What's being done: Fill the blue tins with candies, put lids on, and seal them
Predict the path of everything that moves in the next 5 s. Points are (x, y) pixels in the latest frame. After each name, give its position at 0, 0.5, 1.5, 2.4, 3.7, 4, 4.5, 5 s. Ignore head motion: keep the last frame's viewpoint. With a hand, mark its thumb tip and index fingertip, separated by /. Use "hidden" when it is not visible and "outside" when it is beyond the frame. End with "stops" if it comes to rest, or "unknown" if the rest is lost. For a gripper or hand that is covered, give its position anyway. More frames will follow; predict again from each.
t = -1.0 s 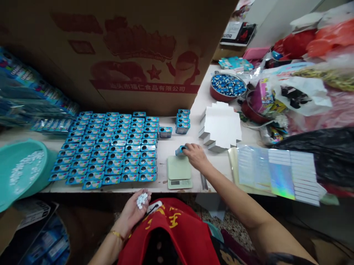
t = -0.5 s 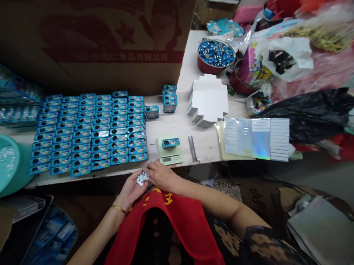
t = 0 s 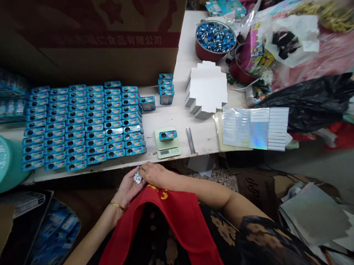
handful of white candies: (138, 177) (146, 161) (141, 172) (131, 173) (138, 170) (135, 179) (137, 178) (140, 172)
left hand: (140, 168)/(141, 167) (147, 153)/(151, 150) (143, 163)/(145, 162) (133, 163)/(135, 163) (138, 161)/(142, 159) (137, 169)/(139, 168) (142, 167)/(144, 166) (141, 164)/(143, 162)
right hand: (143, 175)/(141, 173) (157, 152)/(153, 151) (146, 172)/(143, 169) (165, 124)/(162, 124) (144, 171)/(139, 166) (139, 178)/(139, 179) (141, 179)/(138, 179) (166, 136)/(161, 135)

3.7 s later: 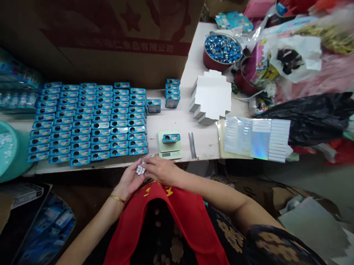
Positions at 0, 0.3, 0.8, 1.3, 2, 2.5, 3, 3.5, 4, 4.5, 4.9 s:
blue candy tin: (171, 138) (171, 138) (171, 138) (171, 138) (171, 138) (170, 139) (153, 115) (152, 111) stops
blue candy tin: (173, 99) (173, 99) (173, 99) (173, 99) (173, 99) (173, 99) (173, 99) (169, 100) (167, 138) (171, 140) (171, 140)
handful of white candies: (141, 170) (137, 179) (139, 178) (142, 172) (138, 172) (137, 172) (125, 174) (124, 174) (136, 165) (138, 175) (141, 175)
left hand: (141, 161)/(145, 159) (140, 169)/(142, 168) (145, 168)/(147, 167) (144, 164)/(146, 163) (141, 164)/(143, 164) (140, 164)/(142, 164) (127, 166)/(129, 166) (126, 166)/(128, 164) (137, 158)/(141, 156) (139, 165)/(141, 165) (143, 164)/(144, 165)
right hand: (148, 172)/(143, 166) (142, 178)/(141, 179) (143, 179)/(140, 179) (170, 139)/(166, 137) (186, 140)/(183, 138) (174, 137)/(171, 133) (158, 117)/(156, 110) (172, 101)/(171, 102) (171, 143)/(168, 142) (142, 175)/(141, 174) (145, 172)/(143, 171)

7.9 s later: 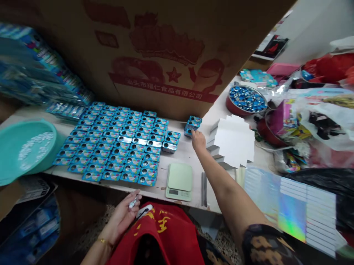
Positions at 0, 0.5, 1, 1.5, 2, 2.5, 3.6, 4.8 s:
blue candy tin: (190, 130) (190, 137) (181, 176) (185, 178) (185, 178) (185, 178) (183, 193) (191, 186)
handful of white candies: (133, 204) (137, 213) (139, 219) (150, 219) (156, 217) (162, 215) (168, 190) (158, 208)
left hand: (139, 197)/(140, 191) (141, 204)/(143, 199) (140, 210)/(142, 204) (152, 207)/(156, 207) (159, 212)/(161, 212) (162, 205)/(165, 205) (168, 183)/(170, 183) (159, 205)/(160, 196)
right hand: (194, 136)/(193, 131) (194, 142)/(192, 142) (189, 179)/(186, 180) (156, 223)/(150, 217) (161, 224)/(160, 224) (181, 201)/(177, 191) (190, 196)/(181, 189) (216, 184)/(211, 181)

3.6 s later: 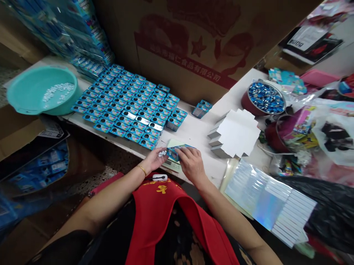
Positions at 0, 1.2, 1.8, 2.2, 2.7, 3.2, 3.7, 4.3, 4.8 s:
blue candy tin: (176, 153) (184, 151) (184, 151) (184, 151) (184, 151) (184, 151) (179, 151) (170, 127) (172, 128)
handful of white candies: (163, 154) (151, 163) (162, 161) hidden hidden hidden (155, 167) (140, 161) (137, 161)
left hand: (164, 148)/(166, 148) (153, 162)/(155, 156) (161, 163)/(163, 156) (172, 156)/(174, 152) (164, 176)/(169, 169) (156, 176)/(160, 169) (158, 162)/(161, 161) (143, 158)/(145, 154) (140, 157)/(141, 154)
right hand: (181, 158)/(175, 150) (206, 157)/(203, 155) (177, 162)/(175, 157) (177, 155)/(174, 153) (159, 177)/(157, 175) (168, 170)/(164, 170) (178, 156)/(178, 146) (174, 129)/(174, 124) (202, 112)/(200, 114)

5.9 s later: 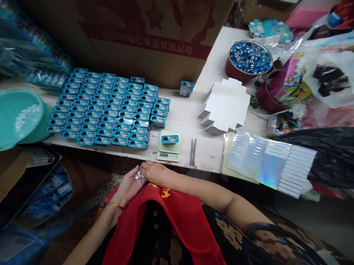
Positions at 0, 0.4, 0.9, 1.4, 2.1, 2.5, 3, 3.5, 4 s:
blue candy tin: (170, 140) (170, 140) (170, 140) (169, 139) (170, 139) (170, 139) (170, 139) (175, 119) (163, 97)
handful of white candies: (138, 175) (139, 175) (156, 149) (162, 138) hidden hidden hidden hidden hidden
left hand: (141, 167)/(141, 167) (143, 167)/(144, 166) (160, 146)/(162, 142) (165, 139)/(166, 135) (160, 138)/(161, 136) (162, 137)/(165, 137) (158, 139)/(158, 137) (124, 166)/(122, 162) (115, 173)/(112, 169)
right hand: (144, 175)/(143, 174) (146, 174)/(145, 174) (163, 146)/(160, 145) (170, 140)/(165, 137) (187, 143)/(184, 143) (186, 152)/(183, 152) (182, 150)/(181, 140) (179, 123)/(178, 114) (171, 91)/(170, 88)

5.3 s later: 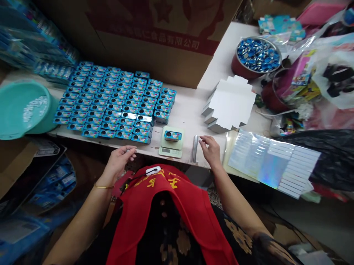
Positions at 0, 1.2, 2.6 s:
blue candy tin: (173, 135) (170, 136) (185, 89)
handful of white candies: hidden (149, 150) (115, 167)
left hand: (136, 150)/(136, 148) (149, 145)/(152, 145) (116, 166)/(114, 159)
right hand: (201, 141)/(199, 137) (171, 140)/(171, 132) (185, 89)/(189, 86)

